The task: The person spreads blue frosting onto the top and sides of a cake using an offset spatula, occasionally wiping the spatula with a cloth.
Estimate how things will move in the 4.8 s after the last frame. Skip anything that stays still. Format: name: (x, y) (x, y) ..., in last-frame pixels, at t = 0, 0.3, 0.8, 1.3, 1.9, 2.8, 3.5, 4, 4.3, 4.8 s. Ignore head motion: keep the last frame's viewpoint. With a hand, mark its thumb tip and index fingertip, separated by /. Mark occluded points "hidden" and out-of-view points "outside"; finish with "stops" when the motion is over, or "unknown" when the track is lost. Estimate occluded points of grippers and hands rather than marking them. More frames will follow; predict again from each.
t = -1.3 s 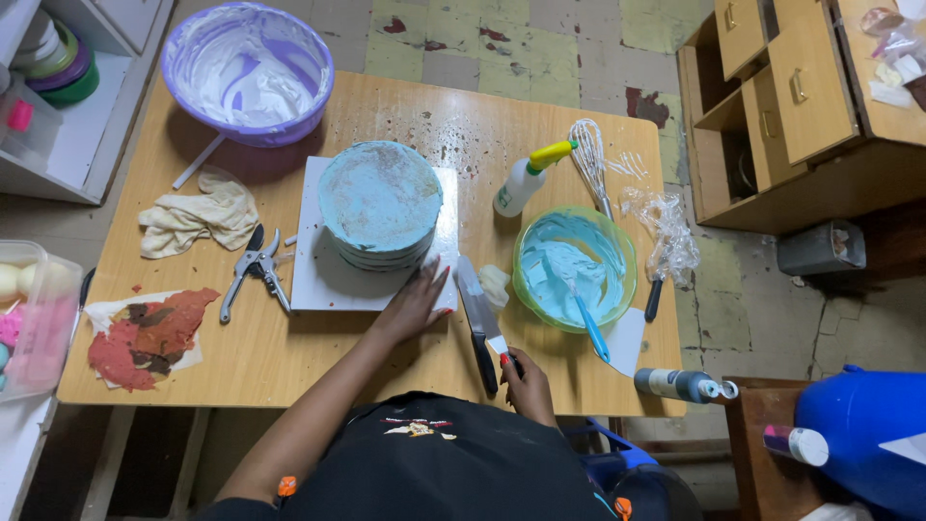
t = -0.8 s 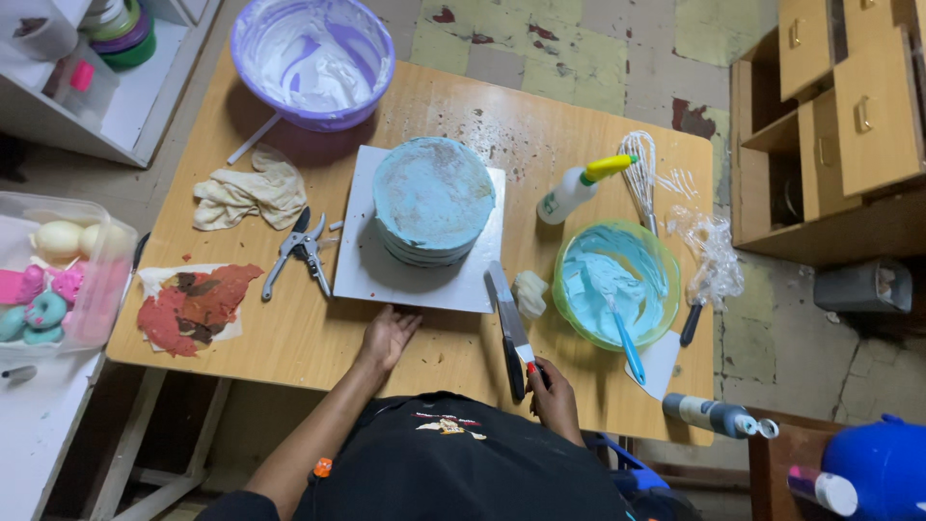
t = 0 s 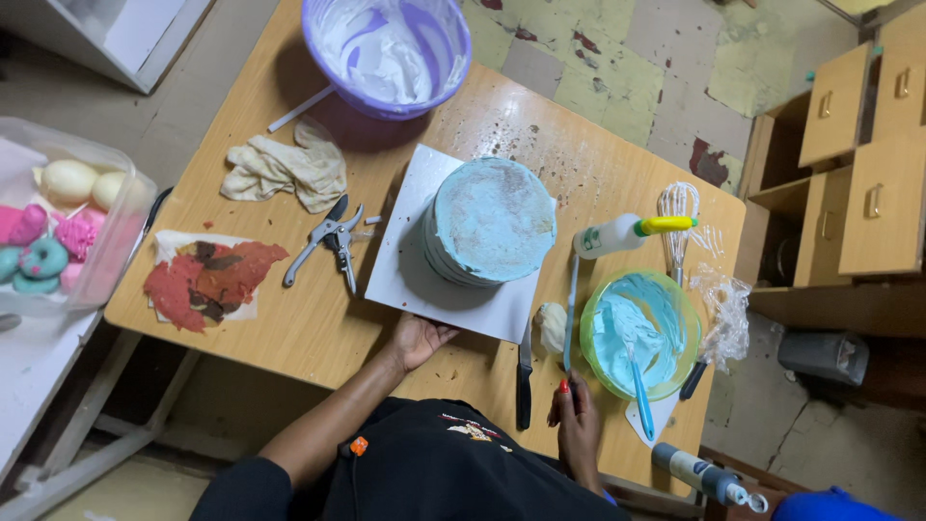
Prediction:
offset spatula with black handle: (569, 344) (589, 273) (530, 284) (535, 236) (451, 170) (443, 228) (432, 213) (435, 215) (438, 206) (454, 207)
blue frosted cake on white square board: (482, 227) (481, 228) (478, 228) (483, 231) (480, 243) (458, 258) (455, 256) (442, 246) (449, 242) (452, 251)
left hand: (425, 297)/(450, 298) (441, 318)/(434, 317) (455, 329)/(458, 333) (445, 320)/(446, 316) (457, 327)/(454, 318) (435, 306)/(430, 309) (454, 321)/(449, 320) (394, 296)/(371, 258) (439, 308)/(437, 306) (420, 300)/(412, 287)
right hand: (565, 388)/(566, 369) (610, 336)/(601, 298) (539, 335)/(540, 303) (554, 268)/(551, 245) (437, 205)/(452, 204) (441, 243)/(457, 245) (415, 227)/(447, 229) (413, 232)/(441, 230) (424, 224)/(446, 223) (449, 219)/(467, 224)

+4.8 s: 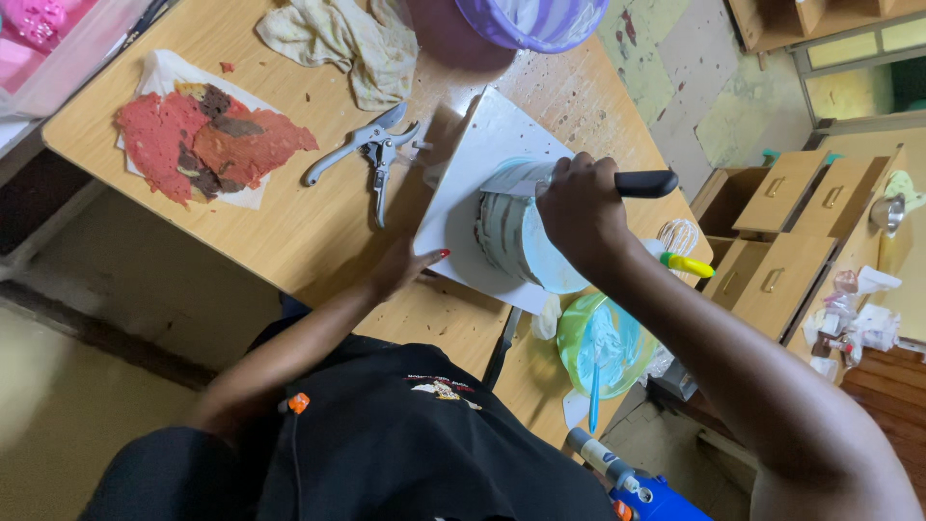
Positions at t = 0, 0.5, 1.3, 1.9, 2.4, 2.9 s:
offset spatula with black handle: (572, 185) (555, 298) (630, 303) (613, 294) (594, 301) (564, 288)
left hand: (458, 251)/(442, 230) (445, 160)/(427, 160) (442, 255)/(423, 238) (453, 278)/(440, 273) (450, 277)/(445, 275) (437, 255)/(410, 226)
right hand: (559, 195)/(577, 209) (540, 315)/(547, 306) (614, 355)/(625, 323) (598, 343)/(609, 309) (579, 344)/(592, 314) (547, 345)/(559, 314)

